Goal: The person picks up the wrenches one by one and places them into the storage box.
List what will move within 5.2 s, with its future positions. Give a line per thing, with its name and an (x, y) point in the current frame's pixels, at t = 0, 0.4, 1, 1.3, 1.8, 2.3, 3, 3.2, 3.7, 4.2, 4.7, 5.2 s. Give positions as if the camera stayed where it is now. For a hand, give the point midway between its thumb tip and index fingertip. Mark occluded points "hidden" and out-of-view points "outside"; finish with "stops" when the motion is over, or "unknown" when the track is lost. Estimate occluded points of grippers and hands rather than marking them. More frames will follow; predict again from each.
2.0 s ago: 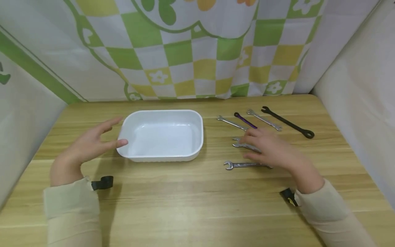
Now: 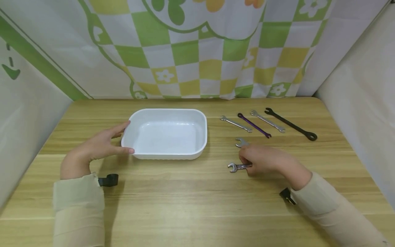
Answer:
medium silver wrench: (252, 165) (253, 166) (252, 167) (252, 166) (251, 163) (248, 158) (223, 147) (215, 145) (192, 140) (173, 137) (173, 145) (174, 149)
right hand: (241, 167) (243, 167) (238, 167) (236, 166) (234, 162) (232, 157) (210, 147) (201, 145) (178, 140) (160, 138) (161, 145) (164, 148)

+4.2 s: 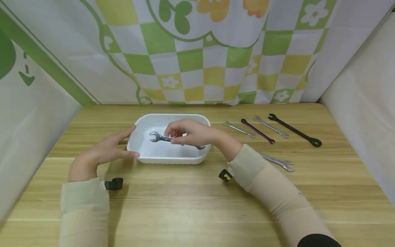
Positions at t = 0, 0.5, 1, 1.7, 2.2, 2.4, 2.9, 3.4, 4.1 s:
medium silver wrench: (177, 141) (177, 148) (178, 152) (180, 154) stops
right hand: (165, 141) (166, 149) (169, 152) (172, 152) (172, 153) (169, 149) (183, 138) (216, 132) (244, 133)

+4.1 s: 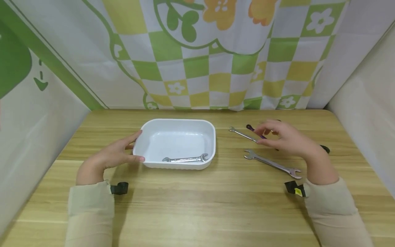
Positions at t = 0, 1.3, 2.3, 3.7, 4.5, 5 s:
right hand: (249, 138) (254, 160) (255, 164) (261, 163) (260, 165) (257, 165)

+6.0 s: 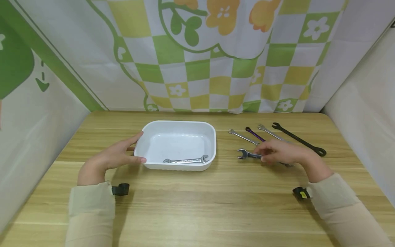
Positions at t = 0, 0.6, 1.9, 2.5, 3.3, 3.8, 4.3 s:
large silver wrench: (266, 158) (258, 151) (211, 140) (187, 138) (184, 145) (183, 150) (183, 152)
right hand: (250, 158) (243, 149) (199, 140) (177, 139) (174, 146) (176, 150) (176, 150)

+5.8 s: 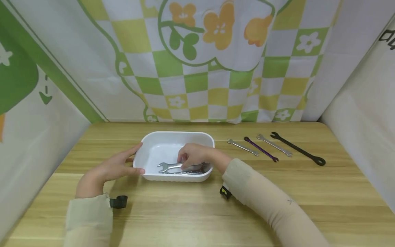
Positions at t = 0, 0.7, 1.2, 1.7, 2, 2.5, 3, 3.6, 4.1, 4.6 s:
small silver wrench: (243, 148) (243, 148) (243, 148) (243, 148) (243, 148) (243, 148) (242, 147) (241, 149) (241, 153) (242, 157)
right hand: (177, 166) (183, 158) (195, 149) (215, 138) (225, 136) (231, 138) (233, 143) (232, 148) (231, 154) (233, 157)

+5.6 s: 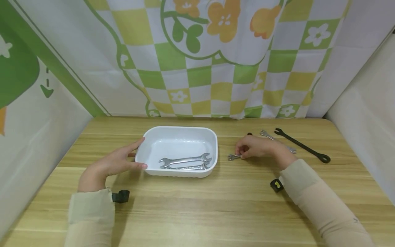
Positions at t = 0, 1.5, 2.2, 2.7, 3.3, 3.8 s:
small silver wrench: (245, 155) (239, 149) (215, 142) (199, 142) (192, 145) (189, 148)
right hand: (233, 156) (229, 150) (207, 143) (191, 143) (182, 146) (180, 149)

